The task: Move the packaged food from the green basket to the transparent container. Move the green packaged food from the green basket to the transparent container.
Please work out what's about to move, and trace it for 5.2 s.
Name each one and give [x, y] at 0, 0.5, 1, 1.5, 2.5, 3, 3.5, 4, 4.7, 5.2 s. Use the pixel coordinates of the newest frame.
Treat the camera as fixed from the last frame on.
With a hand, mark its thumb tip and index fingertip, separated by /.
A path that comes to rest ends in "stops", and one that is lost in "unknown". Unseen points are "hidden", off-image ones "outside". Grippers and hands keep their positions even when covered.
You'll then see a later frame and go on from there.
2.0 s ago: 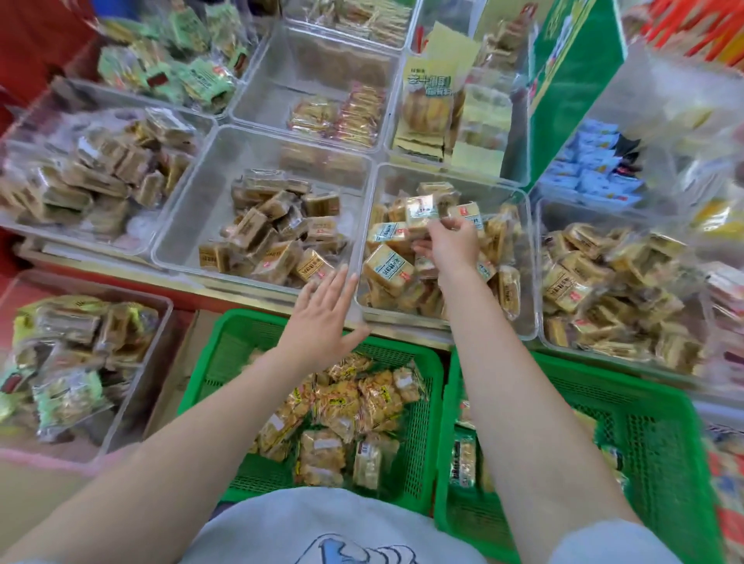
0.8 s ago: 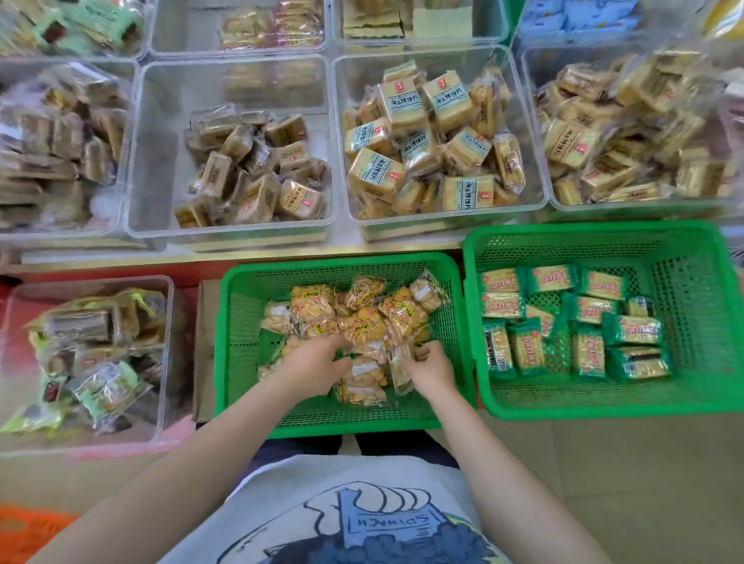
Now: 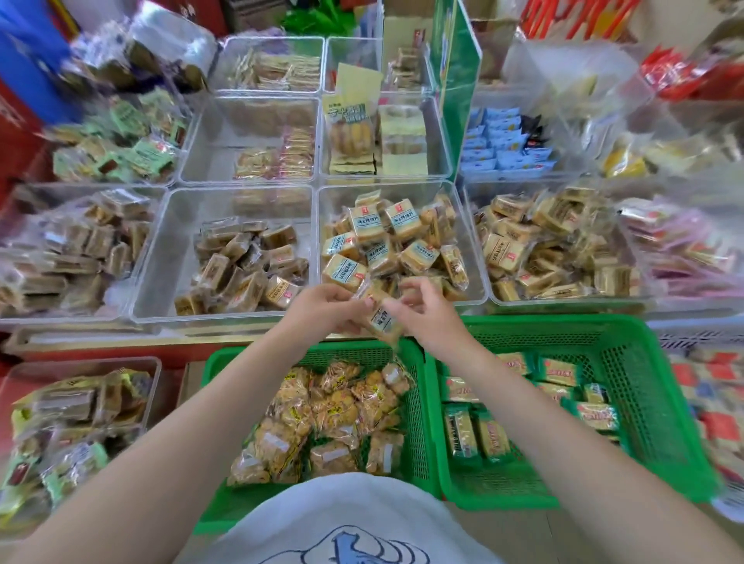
yellow cake packet with pale blue label: [381, 316] [428, 186] [395, 213] stops
light green snack packet: [72, 467] [72, 467] [72, 467] [72, 467] [49, 469] [33, 456] [35, 376] [133, 309] [112, 156] [120, 143]
left hand: [376, 302]/[365, 308] [365, 280]/[347, 247] [362, 287]/[346, 256] [363, 288]/[346, 257] outside/[13, 457] outside outside/[15, 359] [44, 288]/[46, 276] [72, 275]/[60, 249] [72, 275]/[61, 248]
right hand: [383, 298]/[395, 285] [431, 197]/[444, 180] [396, 204]/[406, 195] [391, 266]/[386, 266] [48, 474]/[86, 436] [21, 468]/[66, 448] [61, 363]/[56, 374] [137, 316]/[148, 312] [111, 172]/[134, 171] [122, 164]/[125, 145]

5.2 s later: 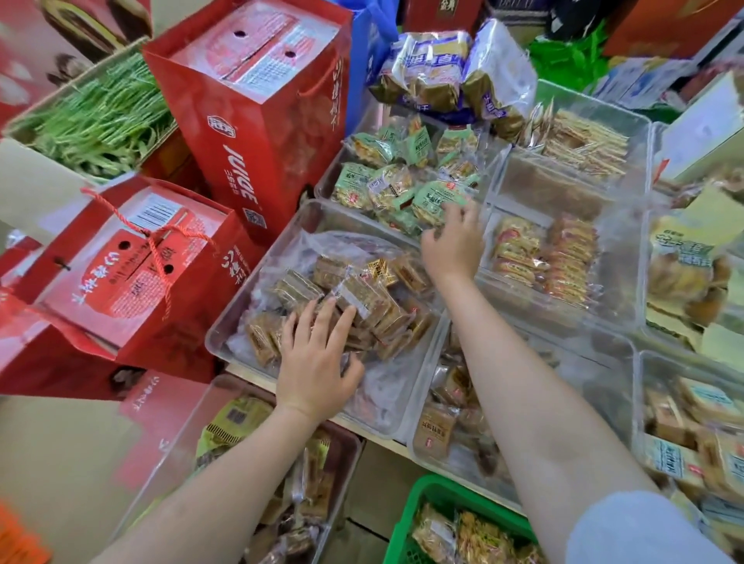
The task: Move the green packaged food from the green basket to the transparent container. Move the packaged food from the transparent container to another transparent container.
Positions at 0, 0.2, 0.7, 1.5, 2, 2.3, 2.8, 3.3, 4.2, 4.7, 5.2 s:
brown cake in clear wrapper: hidden hidden hidden outside outside outside [454, 477] [447, 468] [432, 449] stops
brown cake in clear wrapper: hidden hidden hidden hidden hidden [388, 338] [388, 338] [391, 330] [476, 351] hidden hidden
brown cake in clear wrapper: [364, 299] [364, 299] [364, 299] [364, 299] [364, 299] [364, 299] [364, 299] [364, 299] [364, 299] [375, 301] [487, 346]
left hand: [352, 354]/[346, 310] [355, 353]/[346, 309] [356, 357]/[346, 311] outside/[192, 545] outside/[230, 513] [338, 506]/[336, 457] [353, 472]/[359, 408] [344, 364]/[339, 317] [356, 355]/[343, 309] stops
right hand: [434, 229]/[443, 206] [410, 231]/[434, 207] [389, 371]/[377, 367] outside/[275, 543] outside/[287, 525] [390, 538]/[403, 518] [459, 456]/[459, 440] [384, 343]/[411, 301] [455, 353]/[486, 340] [378, 318]/[390, 293] [492, 363]/[477, 358]

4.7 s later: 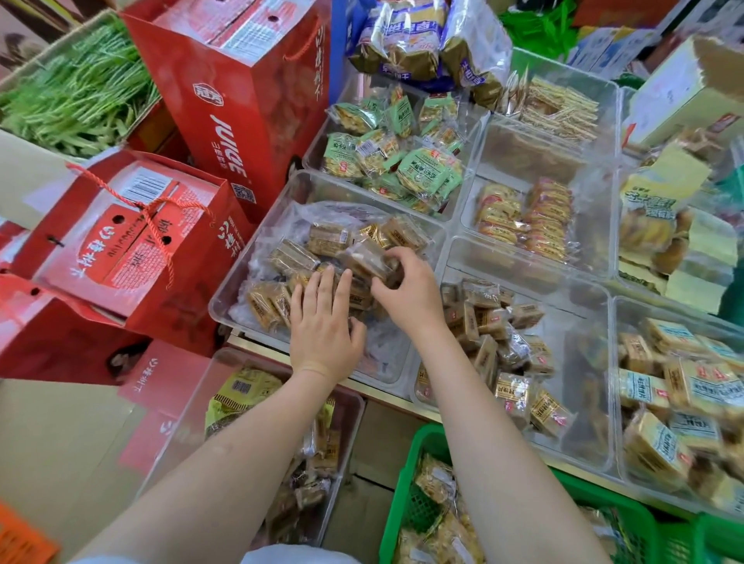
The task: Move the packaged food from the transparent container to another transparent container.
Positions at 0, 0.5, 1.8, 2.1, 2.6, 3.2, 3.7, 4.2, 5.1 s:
brown cake in clear wrapper: [371, 262] [477, 298] hidden hidden hidden hidden hidden hidden hidden
brown cake in clear wrapper: [406, 235] [406, 235] [451, 298] hidden hidden hidden hidden hidden hidden
brown cake in clear wrapper: [407, 279] [407, 279] [407, 279] [401, 275] [497, 253] [505, 293] stops
brown cake in clear wrapper: [385, 297] [385, 297] [385, 297] [385, 297] [385, 297] [384, 293] [467, 268] stops
brown cake in clear wrapper: hidden [360, 295] [360, 295] [360, 295] [360, 295] [360, 295] [360, 295] [350, 296] [465, 330]
left hand: [354, 318]/[340, 274] [354, 318]/[341, 273] [352, 320]/[340, 273] [352, 319]/[340, 273] [354, 319]/[343, 274] [352, 319]/[343, 275] [357, 319]/[346, 273] [347, 365]/[345, 320] [341, 415]/[348, 353]
right hand: [375, 277]/[385, 253] [482, 314]/[468, 311] [441, 298]/[455, 277] [406, 269]/[418, 253] [496, 276]/[507, 244] [381, 316]/[375, 278] [456, 278]/[466, 256] [355, 317]/[357, 278] [361, 318]/[368, 296]

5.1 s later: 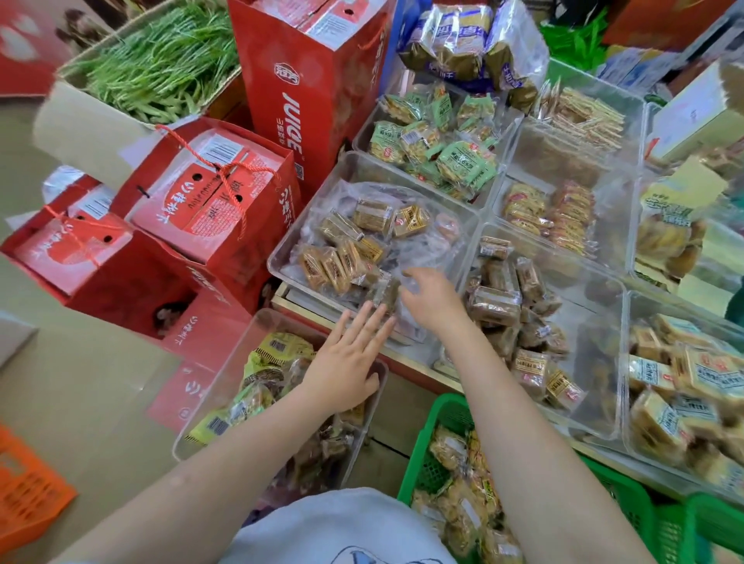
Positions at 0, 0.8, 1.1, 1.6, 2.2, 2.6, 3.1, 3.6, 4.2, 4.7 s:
brown cake in clear wrapper: [385, 291] [525, 318] [547, 338] stops
brown cake in clear wrapper: [355, 263] [355, 263] [355, 263] [362, 275] [494, 344] [491, 355] stops
brown cake in clear wrapper: [334, 269] [334, 269] [334, 269] [334, 269] [334, 269] [334, 269] [365, 267] [493, 346] [575, 306] [575, 306]
left hand: [378, 368]/[389, 313] [425, 395]/[438, 336] [427, 397]/[443, 338] [359, 379]/[374, 329] [375, 380]/[387, 324] [353, 348]/[361, 309] [328, 297]/[329, 286] [494, 333]/[475, 305] [469, 356]/[457, 309] [328, 285]/[317, 262]
right hand: [403, 284]/[409, 267] [524, 323]/[543, 299] [505, 358]/[515, 353] [361, 296]/[377, 265] [469, 352]/[483, 327] [394, 300]/[400, 283] [377, 279]/[367, 282] [508, 370]/[509, 360] [558, 351]/[554, 344] [411, 314]/[430, 290]

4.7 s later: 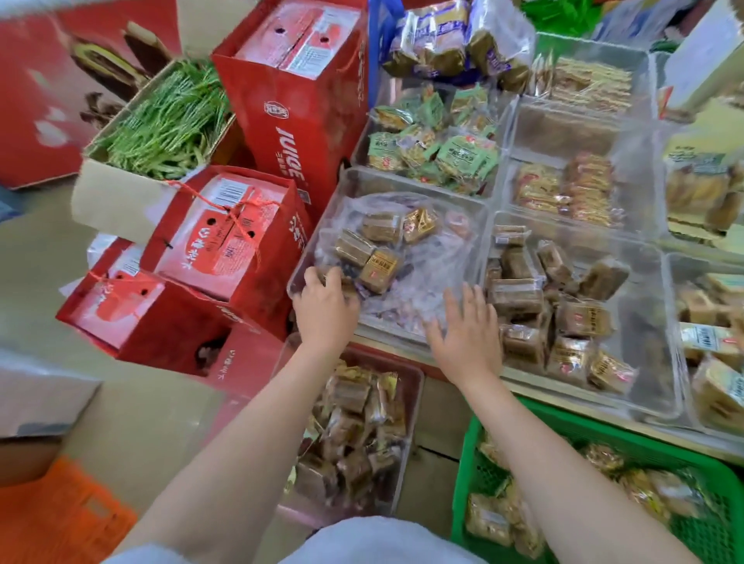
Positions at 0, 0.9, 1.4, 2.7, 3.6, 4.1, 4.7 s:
brown cake in clear wrapper: [335, 283] [502, 349] [603, 313] hidden hidden hidden hidden
brown cake in clear wrapper: [379, 270] [379, 270] [379, 270] [452, 314] [625, 347] stops
brown cake in clear wrapper: [353, 249] [353, 249] [353, 249] [353, 249] [353, 249] [363, 256] [431, 312]
left hand: [347, 301]/[334, 280] [484, 321]/[478, 296] [494, 355]/[485, 312] [451, 309]/[455, 305] [450, 328]/[447, 313] [352, 271]/[357, 228] [434, 307]/[436, 308]
right hand: [434, 316]/[450, 289] [497, 370]/[505, 319] [595, 332]/[629, 307] [453, 334]/[466, 288] [487, 301]/[496, 279] [428, 306]/[443, 278] [436, 327]/[454, 273]

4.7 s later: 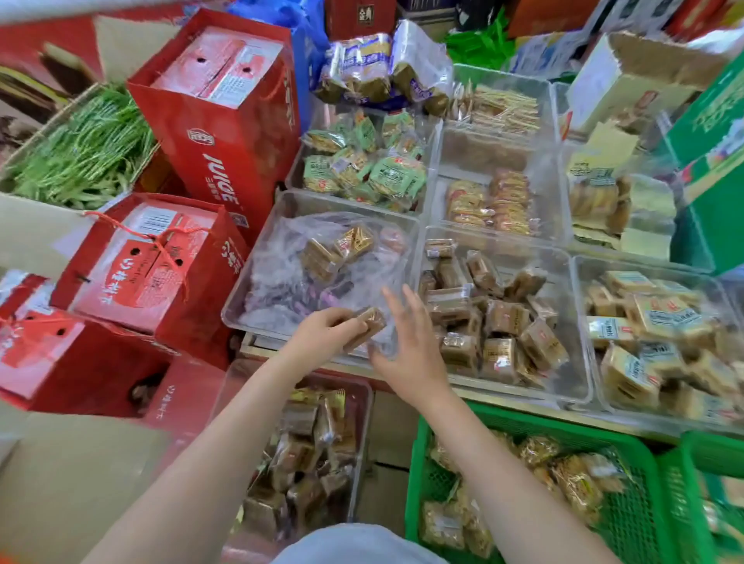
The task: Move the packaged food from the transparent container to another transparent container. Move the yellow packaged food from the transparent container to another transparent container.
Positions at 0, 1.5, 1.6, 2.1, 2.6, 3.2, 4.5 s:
brown cake in clear wrapper: [363, 328] [514, 338] [514, 338] [514, 338] hidden hidden hidden
brown cake in clear wrapper: [321, 259] [320, 253] [320, 256] [368, 312] [471, 269] hidden hidden
golden brown cake in clear wrapper: [355, 242] [355, 242] [355, 242] [355, 242] [355, 242] [346, 247] [475, 344]
left hand: [365, 322]/[367, 324] [341, 283]/[329, 249] [334, 282]/[326, 256] [372, 297]/[377, 302] [362, 307]/[344, 286] [360, 303]/[345, 281] [426, 368]/[413, 326]
right hand: [369, 342]/[382, 288] [374, 317]/[390, 284] [375, 316]/[388, 284] [360, 335]/[374, 287] [454, 281]/[472, 267] [368, 253]/[342, 226] [476, 333]/[481, 317]

